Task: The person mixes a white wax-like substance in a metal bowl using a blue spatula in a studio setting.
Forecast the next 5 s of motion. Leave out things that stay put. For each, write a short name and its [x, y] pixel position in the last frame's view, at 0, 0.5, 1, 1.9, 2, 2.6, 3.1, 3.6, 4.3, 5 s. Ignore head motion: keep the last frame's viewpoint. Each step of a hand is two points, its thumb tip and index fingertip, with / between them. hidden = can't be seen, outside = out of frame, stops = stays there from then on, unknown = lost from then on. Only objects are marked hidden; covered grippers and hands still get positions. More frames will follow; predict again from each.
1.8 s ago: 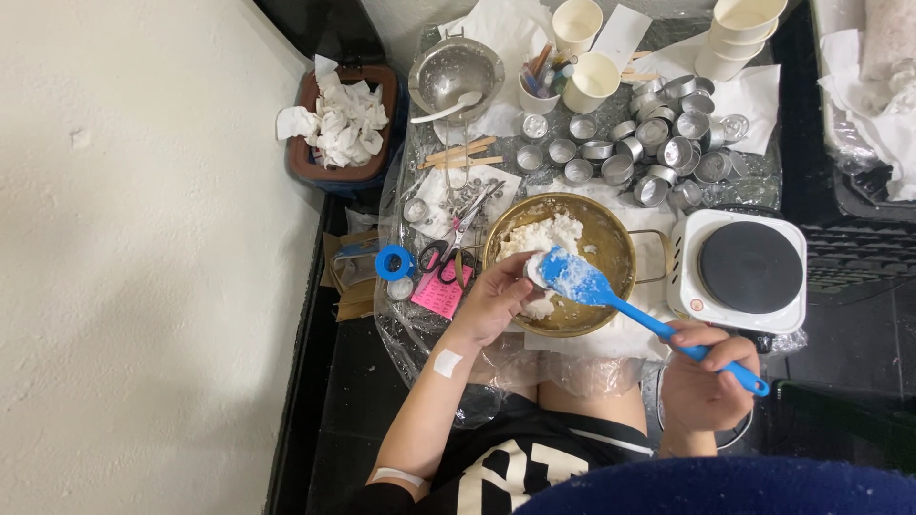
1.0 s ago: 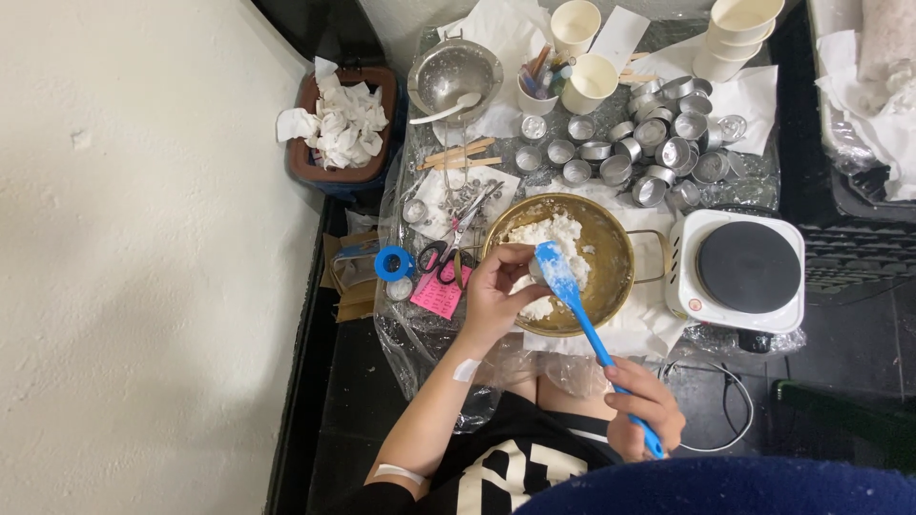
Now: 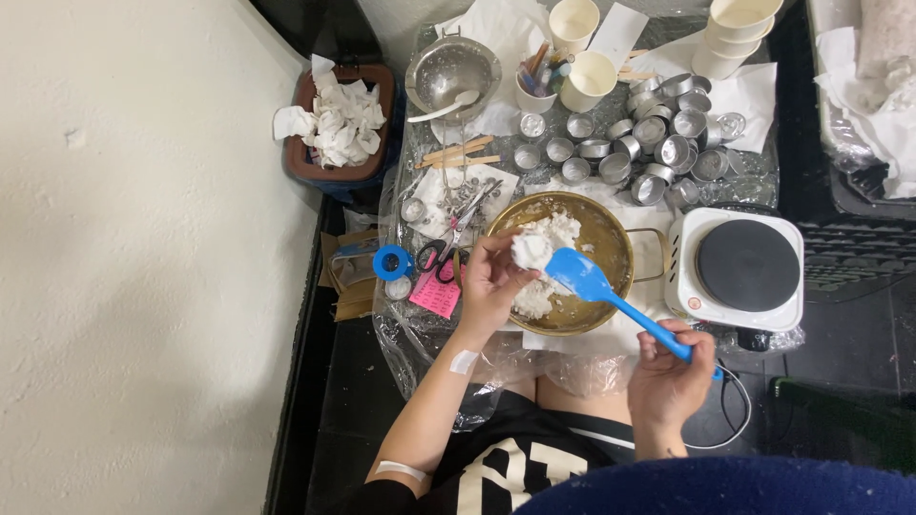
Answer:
blue silicone spatula: [631, 312] [618, 297] [606, 299] stops
small aluminum tealight cup: [530, 252] [540, 246] [531, 252] [554, 277] [555, 278] [537, 264] [546, 271] [541, 260] [534, 266] [561, 284]
left hand: [535, 274]/[513, 246] [535, 265]/[532, 226] [542, 264]/[535, 232] [550, 295]/[547, 256] [550, 297]/[548, 256] [530, 283]/[531, 239] [536, 290]/[540, 250] [543, 282]/[531, 242] [543, 284]/[523, 235] [561, 313]/[540, 265]
right hand: [707, 343]/[682, 344] [652, 310]/[645, 302] [607, 325]/[618, 307] [586, 290]/[564, 260] [589, 290]/[565, 259] [582, 282]/[584, 269] [594, 283]/[601, 237] [582, 300]/[600, 259] [570, 287]/[576, 279] [558, 304]/[594, 247]

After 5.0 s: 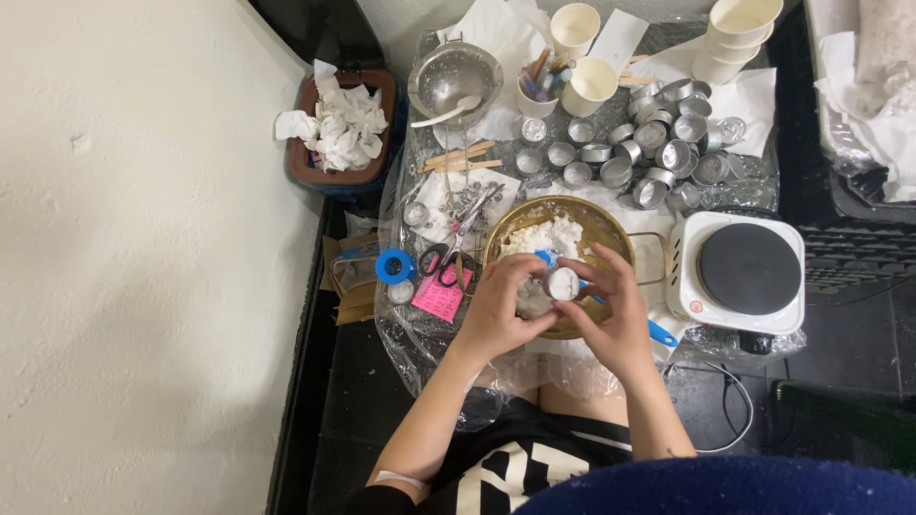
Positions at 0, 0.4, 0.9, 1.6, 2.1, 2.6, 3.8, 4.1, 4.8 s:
left hand: [562, 312]/[541, 264] [568, 315]/[557, 282] [560, 303]/[546, 283] [549, 283]/[534, 282] [552, 291]/[532, 264] [552, 297]/[535, 241] [554, 302]/[545, 268] stops
right hand: [559, 303]/[594, 246] [570, 309]/[593, 252] [560, 307]/[584, 271] [569, 283]/[587, 264] [565, 290]/[575, 277] [564, 304]/[575, 270] [561, 302]/[569, 266] [559, 304]/[558, 268] [567, 313]/[557, 277]

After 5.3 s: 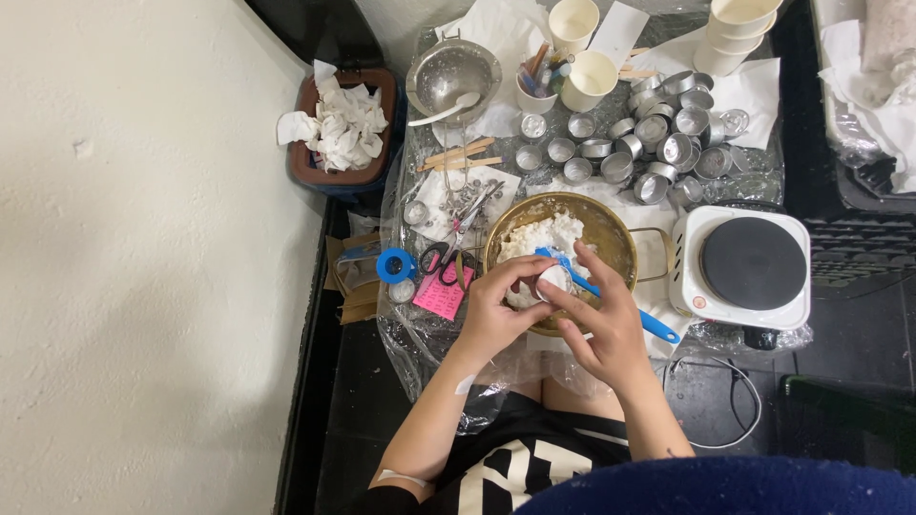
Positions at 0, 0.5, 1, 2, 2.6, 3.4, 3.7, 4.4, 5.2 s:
blue silicone spatula: [603, 296] [603, 296] [603, 296] [600, 289] [602, 282] [643, 270] [659, 256] [606, 259] [643, 292]
small aluminum tealight cup: [552, 282] [555, 291] [554, 289] [518, 252] [509, 215] [499, 172] stops
small aluminum tealight cup: [530, 156] [530, 156] [530, 156] [530, 156] [522, 184] [511, 223] [504, 233] [503, 244] [550, 241]
left hand: [553, 307]/[550, 263] [558, 320]/[550, 261] [549, 307]/[553, 268] [538, 269]/[521, 235] [532, 170]/[514, 143] [526, 242]/[500, 212] [519, 250]/[492, 221] [521, 261]/[495, 228] [565, 267]/[537, 228]
right hand: [563, 321]/[548, 287] [571, 326]/[554, 290] [573, 329]/[559, 291] [573, 289]/[585, 285] [602, 291]/[597, 266] [669, 282]/[683, 272] [695, 250]/[705, 248] [647, 259]/[647, 257] [684, 327]/[683, 315]

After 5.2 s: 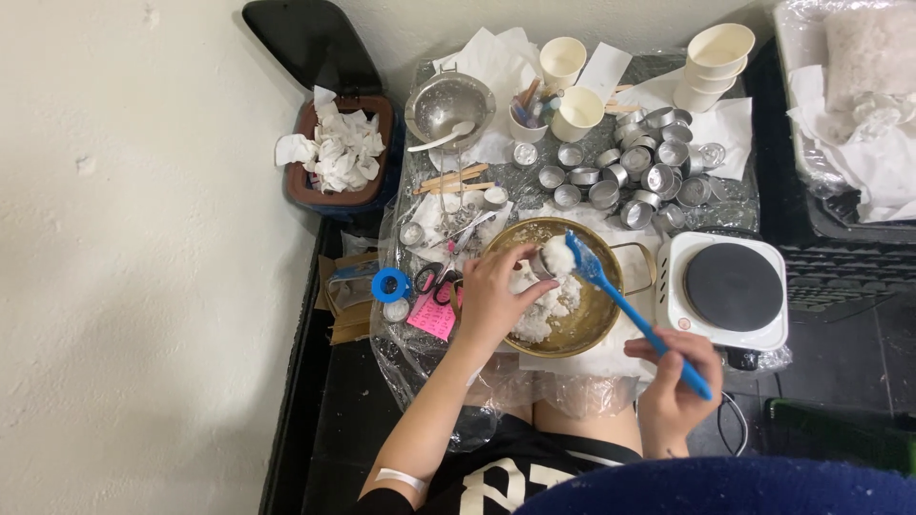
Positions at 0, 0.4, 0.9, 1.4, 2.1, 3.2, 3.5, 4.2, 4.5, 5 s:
blue silicone spatula: [633, 313] [608, 331] [611, 343] [606, 332] [640, 343] [628, 332] [628, 336] [628, 343] [590, 318] [577, 298]
small aluminum tealight cup: [545, 263] [540, 268] [533, 274] [535, 272] [530, 264] [543, 281] [543, 275] [542, 273] [538, 273] [534, 279]
left hand: [558, 288]/[531, 251] [552, 290]/[531, 258] [539, 293]/[529, 262] [540, 290]/[535, 259] [528, 281]/[524, 246] [530, 280]/[540, 268] [536, 285]/[540, 262] [540, 294]/[537, 255] [538, 296]/[530, 258] [540, 300]/[525, 261]
right hand: [673, 347]/[671, 336] [635, 369]/[627, 361] [635, 379]/[625, 375] [646, 387]/[632, 376] [690, 383]/[672, 385] [672, 395]/[663, 373] [664, 393]/[655, 372] [665, 390]/[652, 373] [611, 336]/[609, 321] [562, 326]/[588, 283]

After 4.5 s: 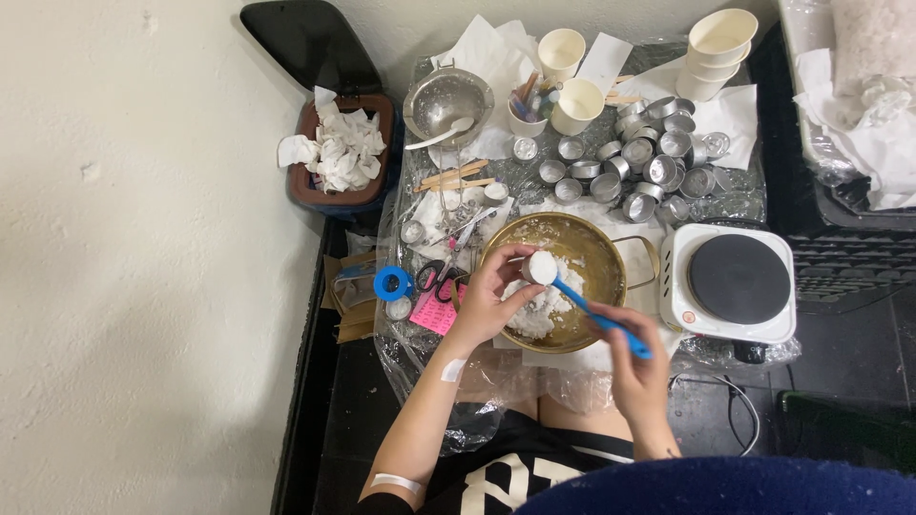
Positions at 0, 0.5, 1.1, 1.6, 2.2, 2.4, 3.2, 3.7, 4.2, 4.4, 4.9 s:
blue silicone spatula: [593, 312] [578, 292] stops
small aluminum tealight cup: [540, 267] [536, 273] [542, 282] [547, 284] [549, 284] [546, 287] [550, 288] [547, 289] [547, 293] [546, 287] [545, 285]
left hand: [541, 290]/[532, 253] [543, 295]/[526, 256] [549, 300]/[531, 273] [552, 302]/[535, 275] [550, 305]/[544, 273] [550, 307]/[544, 275] [547, 312]/[544, 271] [547, 312]/[541, 267] [548, 317]/[537, 281] [545, 310]/[534, 276] [547, 303]/[531, 280]
right hand: [614, 330]/[612, 314] [565, 320]/[589, 277] [551, 327]/[568, 271] [557, 328]/[574, 268] [555, 332]/[577, 270] [554, 337]/[580, 275] [560, 350]/[580, 288] [564, 332]/[582, 277] [562, 328]/[563, 276] [561, 330]/[563, 282] [575, 324]/[586, 272]

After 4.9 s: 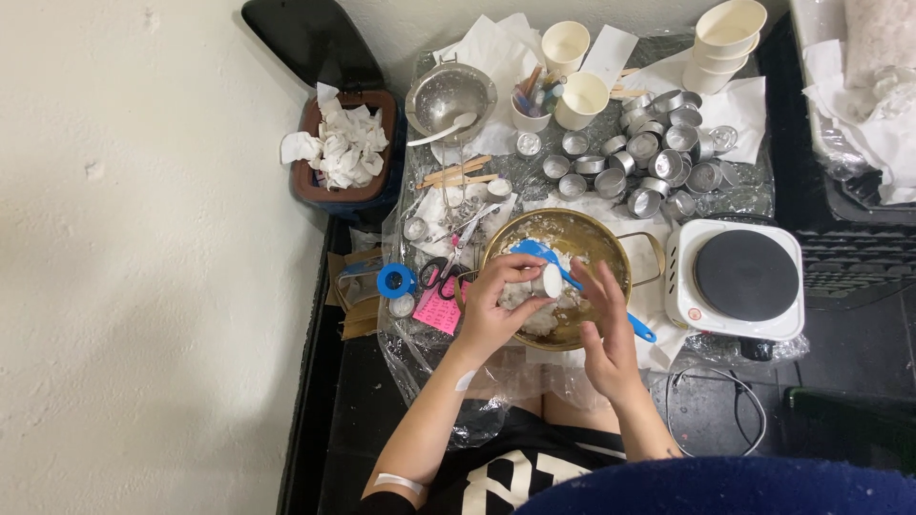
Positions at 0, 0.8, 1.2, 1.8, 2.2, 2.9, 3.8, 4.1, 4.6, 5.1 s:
blue silicone spatula: [581, 288] [581, 288] [581, 288] [581, 288] [581, 288] [581, 288] [581, 288] [581, 288] [586, 286] [605, 297]
small aluminum tealight cup: [548, 280] [542, 279] [534, 278] [555, 284] [566, 284] [548, 281] [497, 277] [498, 282] [516, 284] [526, 278]
left hand: [551, 299]/[534, 275] [539, 292]/[541, 278] [542, 298]/[530, 259] [549, 308]/[552, 272] [532, 290]/[532, 277] [536, 286]/[549, 265] [509, 295]/[489, 261] [510, 301]/[487, 261] [528, 298]/[503, 268] [536, 298]/[523, 264]
right hand: [579, 320]/[591, 267] [627, 314]/[610, 268] [577, 301]/[581, 294] [554, 309]/[580, 254] [562, 303]/[586, 253] [556, 311]/[594, 270] [553, 288]/[560, 281] [536, 285]/[537, 267] [582, 291]/[581, 270] [608, 307]/[608, 285]

